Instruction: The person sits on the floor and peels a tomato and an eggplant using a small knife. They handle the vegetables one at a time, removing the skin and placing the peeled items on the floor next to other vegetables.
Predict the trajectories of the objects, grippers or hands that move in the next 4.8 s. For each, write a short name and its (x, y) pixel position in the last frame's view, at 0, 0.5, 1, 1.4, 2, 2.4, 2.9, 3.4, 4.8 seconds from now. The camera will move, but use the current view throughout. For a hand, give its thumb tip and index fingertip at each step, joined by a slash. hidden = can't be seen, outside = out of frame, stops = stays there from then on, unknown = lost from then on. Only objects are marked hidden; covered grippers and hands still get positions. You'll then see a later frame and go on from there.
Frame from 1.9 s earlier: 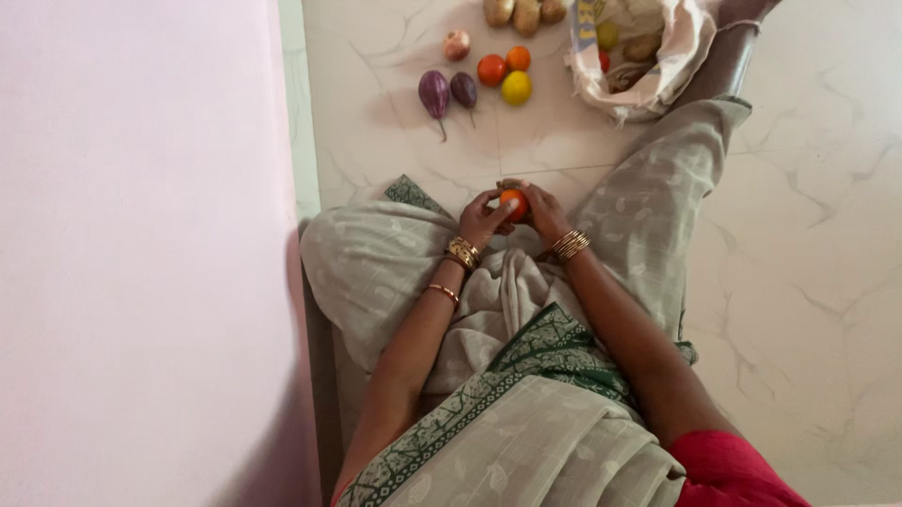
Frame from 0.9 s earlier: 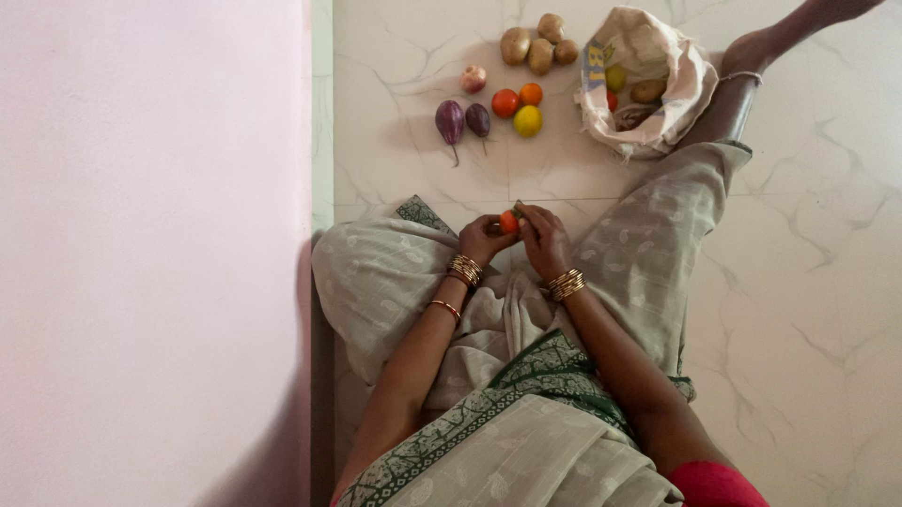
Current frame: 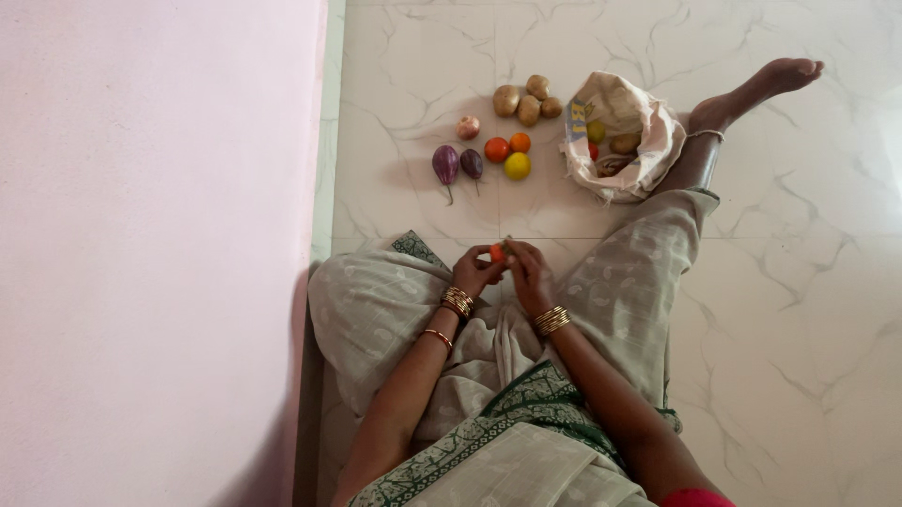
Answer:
right hand: (512, 259)/(511, 241) (513, 253)/(507, 241) (507, 259)/(504, 240) (519, 245)/(512, 242) (494, 265)/(492, 243) (531, 245)/(513, 242) (508, 258)/(505, 233) (523, 255)/(516, 240) (504, 262)/(498, 241)

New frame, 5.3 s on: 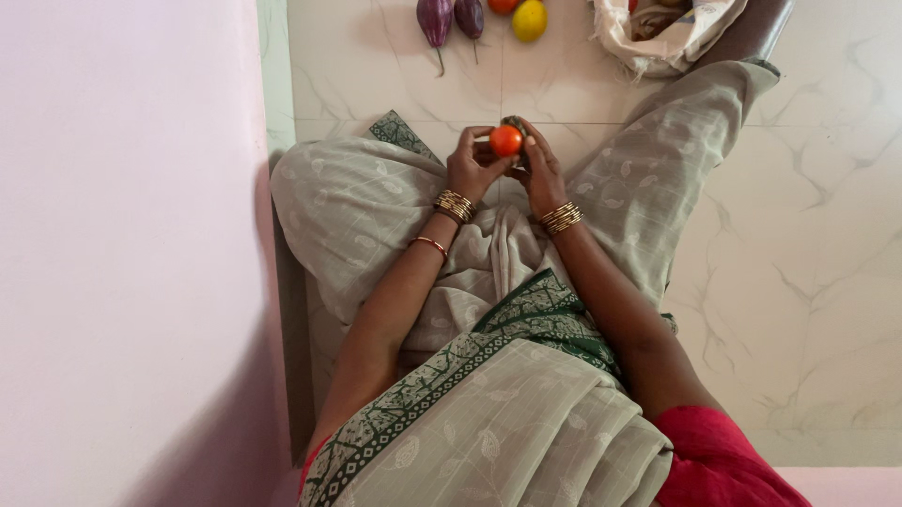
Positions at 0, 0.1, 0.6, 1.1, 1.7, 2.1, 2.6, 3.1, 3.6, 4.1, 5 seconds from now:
red tomato: (505, 141) (491, 132) (513, 153) (488, 135) (504, 147) (495, 150) (487, 140) (483, 137) (485, 140) (514, 167) (516, 158)
small green patterned cloth: (513, 124) (508, 128) (509, 133) (502, 130) (520, 137) (505, 135) (509, 144) (505, 130) (507, 141) (508, 146) (518, 138)
left hand: (514, 159)/(492, 132) (501, 146)/(477, 129) (520, 172)/(501, 144) (493, 146)/(486, 137) (503, 147)/(497, 140) (495, 148)/(494, 148) (486, 143)/(475, 139) (485, 138)/(484, 139) (485, 137)/(478, 138) (515, 175)/(508, 158) (515, 164)/(511, 144)
right hand: (532, 140)/(520, 123) (518, 147)/(513, 122) (527, 130)/(506, 131) (506, 162)/(504, 135) (525, 149)/(519, 129) (516, 149)/(512, 127) (514, 159)/(515, 139) (507, 163)/(512, 132) (516, 152)/(512, 134) (522, 138)/(507, 139) (528, 139)/(516, 132)

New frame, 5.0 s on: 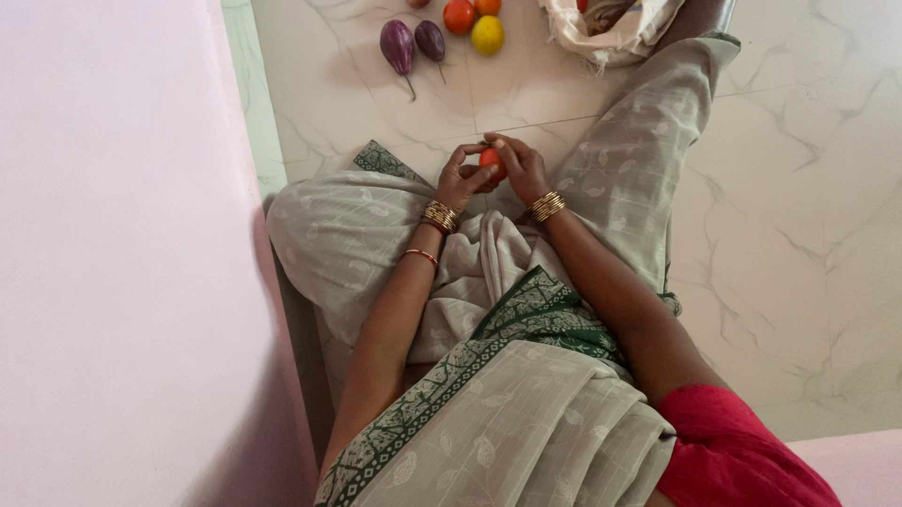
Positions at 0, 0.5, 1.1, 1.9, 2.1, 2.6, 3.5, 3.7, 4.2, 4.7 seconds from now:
red tomato: (492, 162) (462, 144) (486, 164) (496, 172) (472, 145) (490, 169) (482, 162) (479, 160) (471, 152) (462, 144)
small green patterned cloth: (489, 142) (468, 150) (499, 157) (499, 151) (481, 150) (496, 149) (467, 148) (471, 136) (449, 141) (473, 128)
left hand: (491, 168)/(486, 149) (461, 147)/(454, 145) (481, 161)/(477, 155) (495, 168)/(489, 160) (463, 144)/(468, 149) (486, 162)/(485, 161) (469, 154)/(473, 154) (474, 155)/(472, 152) (445, 146)/(456, 142) (446, 141)/(460, 140)
right hand: (499, 142)/(488, 137) (477, 172)/(472, 149) (506, 151)/(495, 147) (511, 144)/(500, 151) (493, 160)/(489, 138) (507, 151)/(498, 145) (478, 154)/(473, 140) (490, 131)/(477, 134) (461, 159)/(457, 132) (484, 137)/(476, 125)

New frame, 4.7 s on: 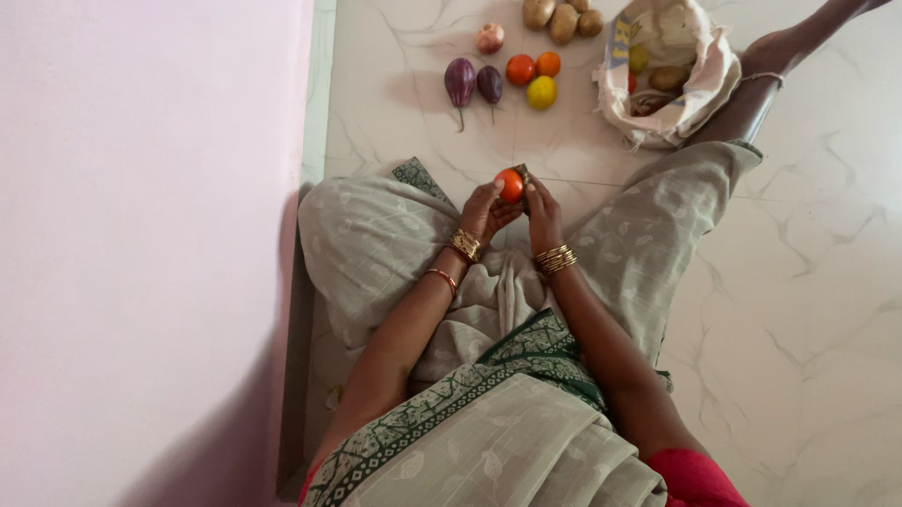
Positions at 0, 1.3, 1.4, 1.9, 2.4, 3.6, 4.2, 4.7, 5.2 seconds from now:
red tomato: (509, 186) (514, 193) (522, 206) (516, 196) (511, 185) (520, 194) (520, 213) (505, 180) (524, 203)
left hand: (497, 180)/(507, 182) (513, 193)/(515, 188) (518, 200)/(518, 192) (499, 179)/(503, 182) (503, 179)/(510, 184) (512, 184)/(514, 190) (523, 198)/(523, 193) (498, 174)/(508, 177) (520, 199)/(518, 190)
right hand: (531, 185)/(524, 172) (524, 196)/(523, 179) (536, 186)/(522, 178) (518, 206)/(520, 179) (528, 202)/(532, 179) (538, 186)/(528, 172) (532, 189)/(520, 179) (516, 207)/(523, 177) (544, 182)/(523, 178)

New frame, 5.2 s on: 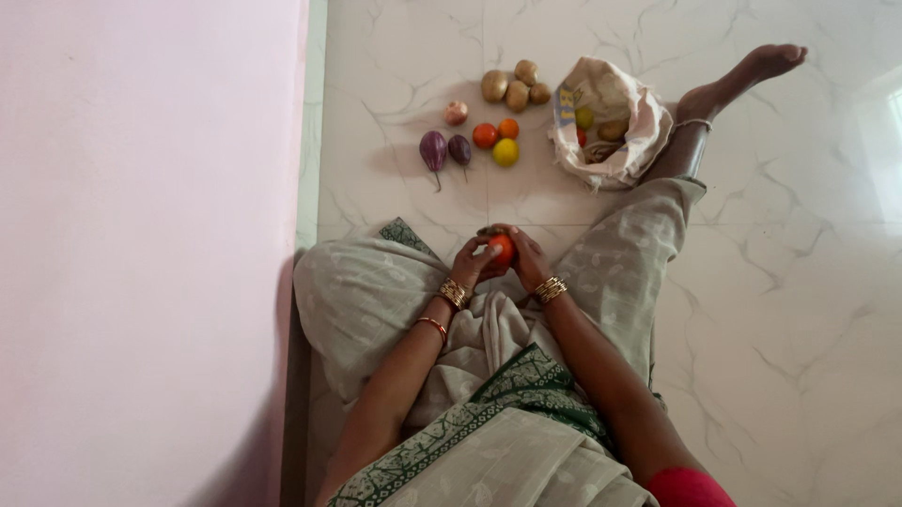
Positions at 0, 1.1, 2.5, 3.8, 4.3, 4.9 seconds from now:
red tomato: (500, 251) (481, 235) (491, 249) (483, 242) (500, 255) (475, 236)
left hand: (496, 247)/(494, 239) (471, 234)/(475, 228) (481, 237)/(492, 238) (491, 252)/(481, 227) (504, 274)/(496, 241) (481, 248)/(466, 230)
right hand: (516, 229)/(496, 228) (501, 243)/(498, 225) (505, 239)/(502, 226) (497, 250)/(490, 234) (513, 237)/(501, 230) (479, 261)/(476, 239)

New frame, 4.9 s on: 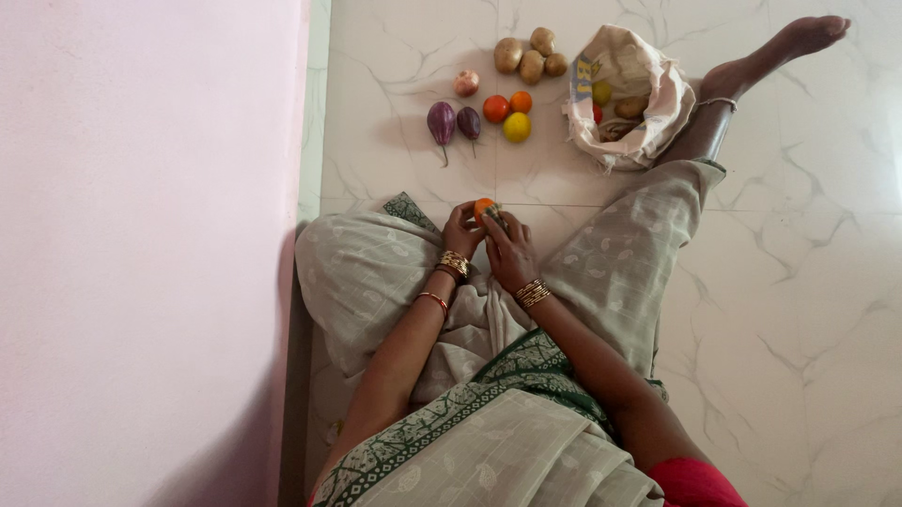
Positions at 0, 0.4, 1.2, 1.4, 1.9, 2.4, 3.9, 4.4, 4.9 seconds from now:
red tomato: (485, 211) (509, 233) (492, 224) (504, 226) (493, 210) (537, 168) (579, 146) stops
small green patterned cloth: (498, 217) (513, 214) (496, 204) (505, 211) (538, 198) (600, 165) (697, 161) (740, 177) (678, 175)
white cloth bag: (629, 97) (629, 97) (629, 97) (629, 97) (629, 97) (629, 97) (652, 106) (676, 128) (658, 136)
left hand: (490, 224)/(476, 204) (512, 249)/(506, 215) (505, 233)/(488, 209) (510, 241)/(495, 213) (509, 217)/(485, 193) (548, 179)/(520, 156) (673, 142)/(674, 70) (674, 161)/(701, 113) (670, 113)/(690, 96)
right hand: (489, 237)/(487, 214) (525, 216)/(514, 214) (503, 224)/(498, 205) (520, 217)/(505, 214) (555, 190)/(543, 183) (618, 159)/(607, 151) (720, 161)/(738, 137) (768, 181)/(794, 156) (708, 174)/(764, 157)

